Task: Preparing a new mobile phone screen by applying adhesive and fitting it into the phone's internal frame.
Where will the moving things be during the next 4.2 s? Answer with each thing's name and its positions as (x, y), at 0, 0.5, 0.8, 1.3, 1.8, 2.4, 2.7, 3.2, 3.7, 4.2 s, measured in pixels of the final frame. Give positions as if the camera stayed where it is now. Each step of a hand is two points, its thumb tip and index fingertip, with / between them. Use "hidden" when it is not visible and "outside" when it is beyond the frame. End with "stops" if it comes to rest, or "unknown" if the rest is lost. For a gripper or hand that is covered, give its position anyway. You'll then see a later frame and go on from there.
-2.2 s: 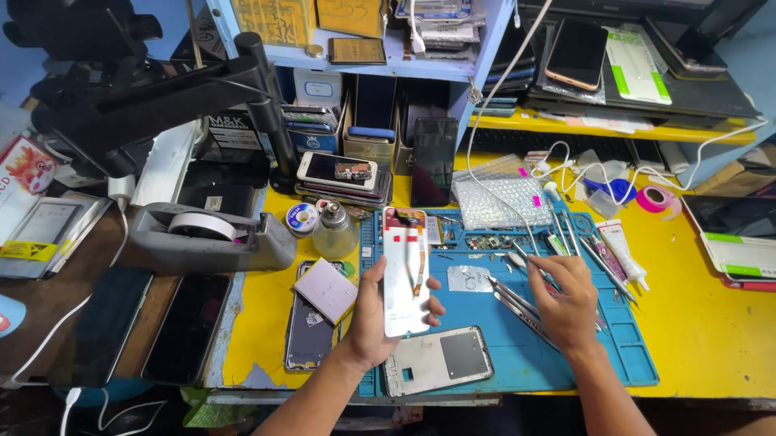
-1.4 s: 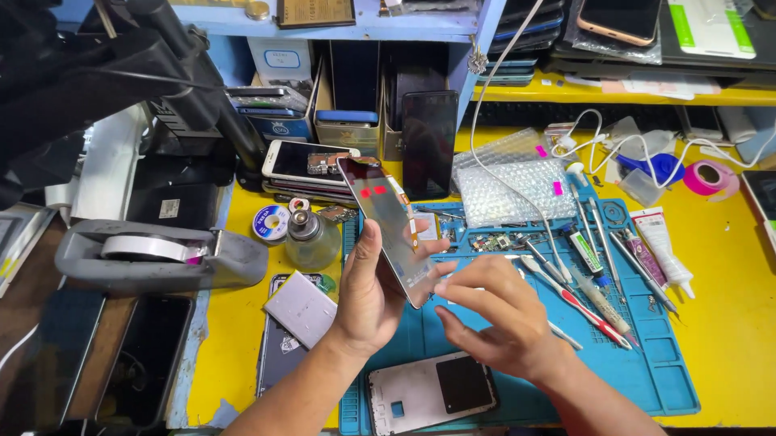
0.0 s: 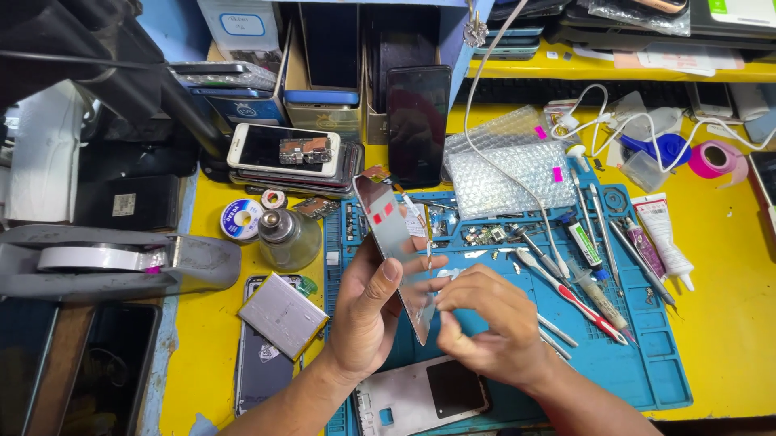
phone screen with flex cable: (395, 257) (418, 278) (439, 300) (443, 301) (464, 274) (490, 274) (557, 234) (458, 337) (477, 397) (475, 404)
left hand: (395, 263)/(408, 226) (364, 278)/(462, 275) (381, 296)/(482, 308) (415, 278)/(484, 299) (445, 292)/(448, 304) (448, 283)/(469, 292) outside/(421, 344) outside/(374, 358) outside/(413, 325) outside/(434, 340)
right hand: (444, 306)/(442, 310) (525, 211)/(524, 224) (535, 221)/(519, 214) (472, 289)/(463, 301) (484, 263)/(464, 247) (522, 297)/(455, 245) (587, 265)/(519, 203) (495, 400)/(465, 300) outside/(489, 347) outside/(492, 356)

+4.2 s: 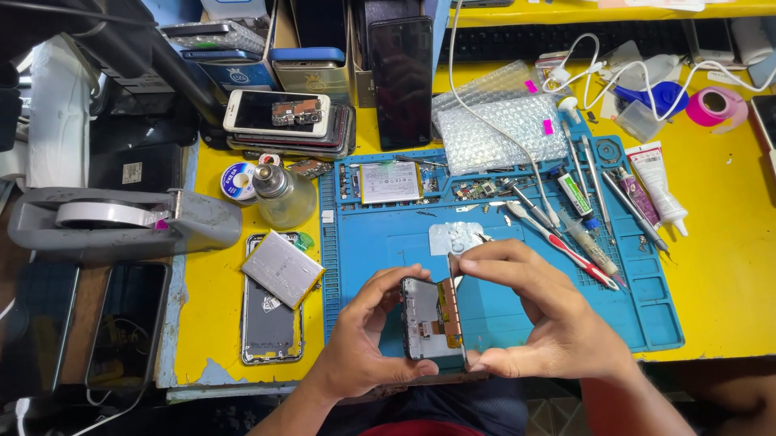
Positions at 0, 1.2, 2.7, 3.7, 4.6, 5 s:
phone screen with flex cable: (453, 315) (442, 355) (452, 343) (451, 342) (436, 325) (421, 318)
phone internal frame: (423, 320) (422, 359) (456, 336) (456, 337) (439, 326) (422, 320)
left hand: (434, 368)/(420, 270) (435, 413)/(433, 309) (414, 370)/(422, 315) (411, 376)/(420, 330) (392, 348)/(398, 309) (365, 344)/(371, 307)
right hand: (476, 366)/(468, 270) (461, 396)/(447, 324) (454, 376)/(434, 341) (453, 380)/(419, 350) (441, 380)/(439, 371) (500, 352)/(504, 339)

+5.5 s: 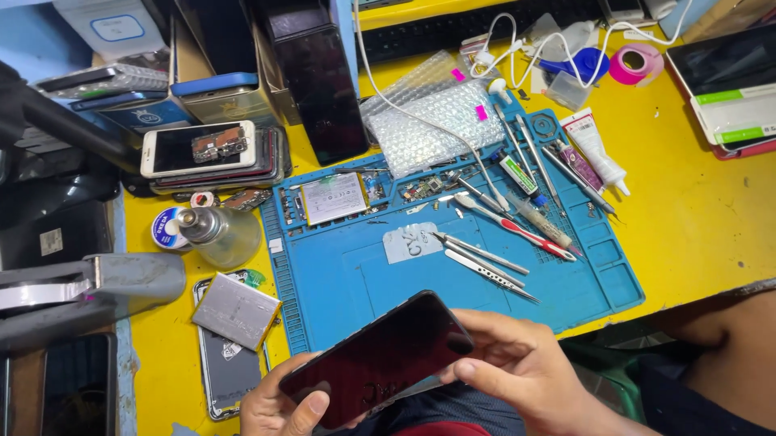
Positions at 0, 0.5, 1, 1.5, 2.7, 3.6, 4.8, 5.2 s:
phone screen with flex cable: (377, 360) (387, 348) (425, 340) (404, 368) (395, 369) (377, 329) (429, 388) (435, 403)
phone internal frame: (377, 360) (387, 348) (422, 336) (401, 362) (395, 365) (377, 329) (428, 381) (433, 395)
left hand: (324, 393)/(316, 357) (342, 388)/(331, 351) (376, 397)/(366, 356) (359, 405)/(349, 374) (350, 409)/(339, 376) (349, 376)/(340, 334) (359, 415)/(390, 385) (379, 419)/(387, 407)
right hand: (457, 370)/(439, 314) (470, 348)/(492, 279) (399, 421)/(362, 390) (490, 343)/(454, 297) (466, 352)/(448, 303) (423, 337)/(421, 266) (420, 360)/(398, 352) (421, 392)/(407, 393)

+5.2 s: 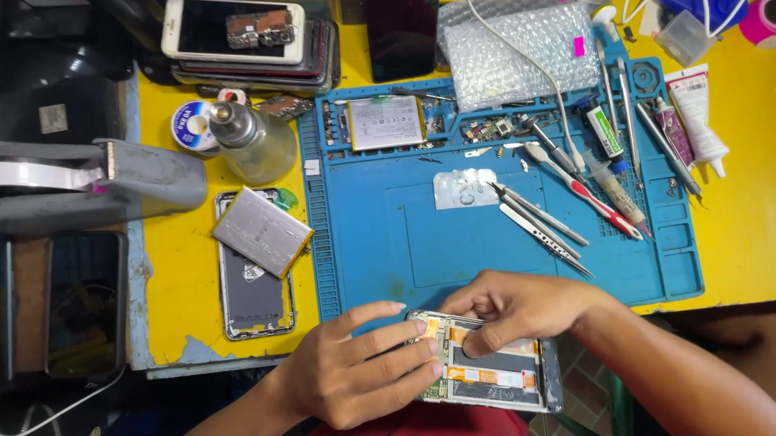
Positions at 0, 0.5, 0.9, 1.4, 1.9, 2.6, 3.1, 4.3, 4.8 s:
phone screen with flex cable: (485, 369) (433, 313) (424, 310) (440, 303) (460, 304) (460, 297) (460, 298) (459, 292) (459, 291)
phone internal frame: (483, 361) (430, 307) (421, 303) (437, 298) (456, 301) (456, 295) (456, 295) (456, 289) (455, 289)
silver craft knife: (543, 216) (543, 216) (543, 216) (543, 216) (543, 216) (551, 199) stops
silver craft knife: (538, 225) (538, 225) (538, 225) (538, 225) (538, 225) (538, 225) (526, 211) (498, 341) (497, 340)
left hand: (427, 379)/(435, 367) (395, 352)/(403, 341) (399, 357)/(409, 346) (427, 358)/(431, 356) (445, 357)/(438, 361) (451, 349)/(437, 352) (449, 349)/(441, 356) (444, 341)/(443, 348) (443, 344)/(440, 350)
right hand: (465, 354)/(443, 350) (461, 276)/(445, 251) (446, 328)/(428, 301) (460, 306)/(449, 280) (558, 241)/(557, 226) (555, 208)/(550, 187) (532, 223)/(529, 198) (500, 354)/(482, 334) (493, 353)/(481, 335)

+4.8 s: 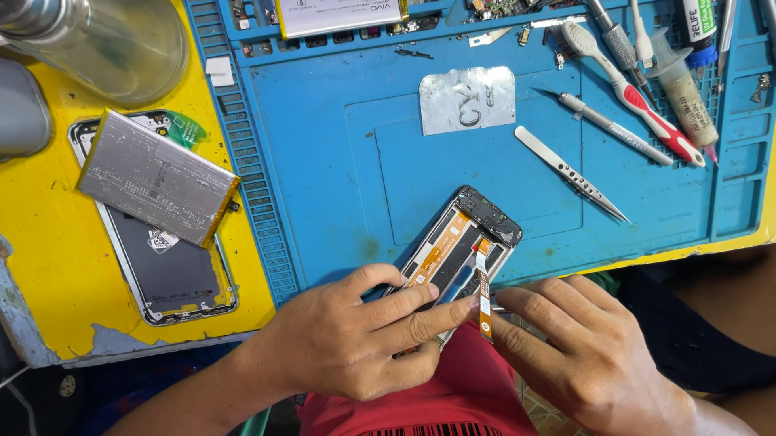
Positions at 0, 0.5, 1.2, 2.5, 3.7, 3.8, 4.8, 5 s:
phone screen with flex cable: (458, 264) (457, 263) (457, 262) (459, 258) (456, 259) (459, 260) (418, 265) (412, 247)
phone internal frame: (453, 260) (454, 259) (452, 259) (455, 255) (453, 255) (455, 256) (421, 272) (412, 251)
silver craft knife: (502, 310) (501, 310) (500, 313) (502, 317) (556, 288) (563, 273) (634, 124) (634, 124)
left hand: (437, 342)/(432, 345) (436, 340)/(430, 345) (435, 339)/(428, 345) (434, 338)/(427, 341) (441, 329)/(431, 338) (440, 330)/(432, 337) (362, 320)/(343, 308) (337, 290)/(316, 272)
right hand: (504, 349)/(486, 318) (505, 358)/(485, 319) (497, 362)/(482, 318) (487, 349)/(457, 313) (579, 307)/(577, 277) (647, 258)/(642, 238) (515, 218)/(498, 198) (523, 247)/(512, 211)

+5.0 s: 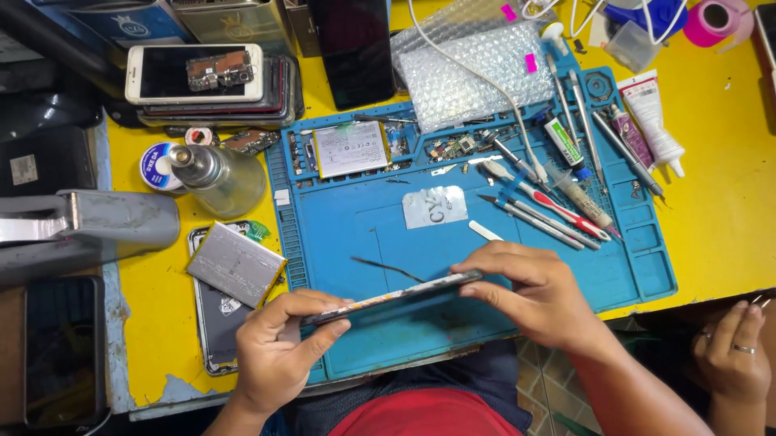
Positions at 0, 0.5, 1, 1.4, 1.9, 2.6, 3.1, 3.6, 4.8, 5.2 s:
phone screen with flex cable: (393, 297) (415, 341) (380, 341) (377, 337) (377, 336) (377, 335) (379, 334) (383, 335) (414, 342) (423, 256)
phone internal frame: (393, 299) (415, 336) (382, 336) (378, 333) (378, 331) (378, 331) (380, 330) (383, 331) (411, 337) (423, 256)
left hand: (345, 329)/(332, 314) (363, 358)/(367, 355) (356, 353)/(364, 353) (351, 343)/(359, 351) (354, 342)/(357, 349) (356, 334)/(358, 347) (363, 336)/(363, 347) (367, 338)/(365, 348) (364, 367)/(382, 353) (295, 247)/(297, 227)
right hand: (464, 294)/(455, 271) (486, 350)/(468, 333) (399, 367)/(387, 354) (400, 361)/(382, 348) (398, 358)/(379, 347) (404, 361)/(387, 350) (407, 359)/(388, 347) (406, 369)/(392, 354) (402, 318)/(376, 272) (429, 200)/(440, 199)

